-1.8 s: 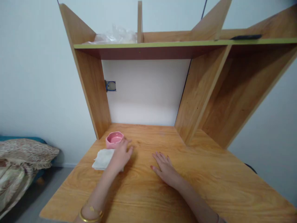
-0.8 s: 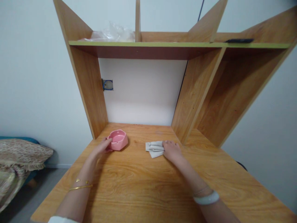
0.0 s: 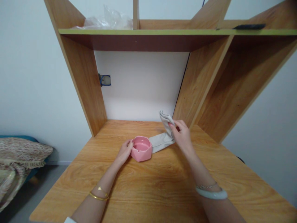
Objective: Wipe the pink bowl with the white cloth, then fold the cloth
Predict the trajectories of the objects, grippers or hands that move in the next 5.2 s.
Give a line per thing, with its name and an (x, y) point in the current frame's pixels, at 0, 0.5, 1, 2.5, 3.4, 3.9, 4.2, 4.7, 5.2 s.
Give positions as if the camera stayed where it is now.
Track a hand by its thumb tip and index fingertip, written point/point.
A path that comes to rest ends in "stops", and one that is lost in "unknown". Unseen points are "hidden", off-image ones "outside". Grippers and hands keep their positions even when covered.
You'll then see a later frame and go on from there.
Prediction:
pink bowl: (142, 149) (139, 151) (146, 151) (146, 150) (144, 152) (145, 143) (147, 148) (148, 138) (147, 144)
white cloth: (166, 135) (150, 144) (153, 147) (153, 150) (150, 153) (153, 154) (152, 158) (154, 155) (155, 157)
left hand: (133, 144)/(137, 144) (135, 145)/(137, 141) (144, 151)/(146, 138) (147, 156)/(148, 140) (144, 155)/(146, 141) (147, 154)/(138, 133) (144, 155)/(143, 135) (148, 152)/(138, 132) (147, 155)/(143, 134)
right hand: (170, 125)/(166, 123) (145, 146)/(147, 148) (150, 146)/(154, 133) (150, 145)/(156, 130) (149, 149)/(153, 133) (148, 142)/(154, 131) (146, 148)/(152, 132) (148, 140)/(147, 139) (147, 144)/(155, 131)

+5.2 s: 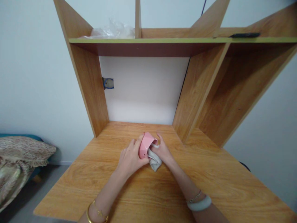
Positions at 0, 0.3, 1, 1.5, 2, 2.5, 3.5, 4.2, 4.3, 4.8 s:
pink bowl: (147, 145) (146, 149) (146, 148) (144, 146) (139, 152) (133, 138) (151, 134) (172, 140) stops
white cloth: (155, 159) (152, 161) (153, 161) (151, 158) (150, 151) (149, 154) (143, 158) (144, 158) (143, 158) (145, 160)
left hand: (146, 157)/(143, 135) (146, 158)/(146, 136) (146, 160)/(144, 138) (145, 156)/(139, 134) (139, 150)/(136, 140) (127, 136)/(128, 134) (137, 144)/(130, 135) (140, 149)/(137, 137) (139, 149)/(137, 137) (142, 150)/(143, 140)
right hand: (147, 145)/(155, 133) (149, 148)/(154, 133) (146, 148)/(153, 135) (148, 144)/(153, 134) (149, 143)/(159, 133) (151, 147)/(153, 141) (160, 135)/(156, 132) (179, 140)/(176, 143) (180, 139)/(177, 142) (144, 156)/(147, 151)

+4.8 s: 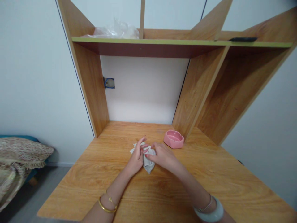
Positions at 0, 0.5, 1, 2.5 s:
white cloth: (148, 159) (156, 157) (167, 162) (152, 163)
left hand: (145, 148)/(145, 138) (139, 155)/(146, 149) (143, 158)/(147, 156) (142, 158)/(147, 155)
right hand: (146, 154)/(149, 149) (172, 156)/(171, 146) (189, 161)/(189, 153) (157, 163)/(154, 153)

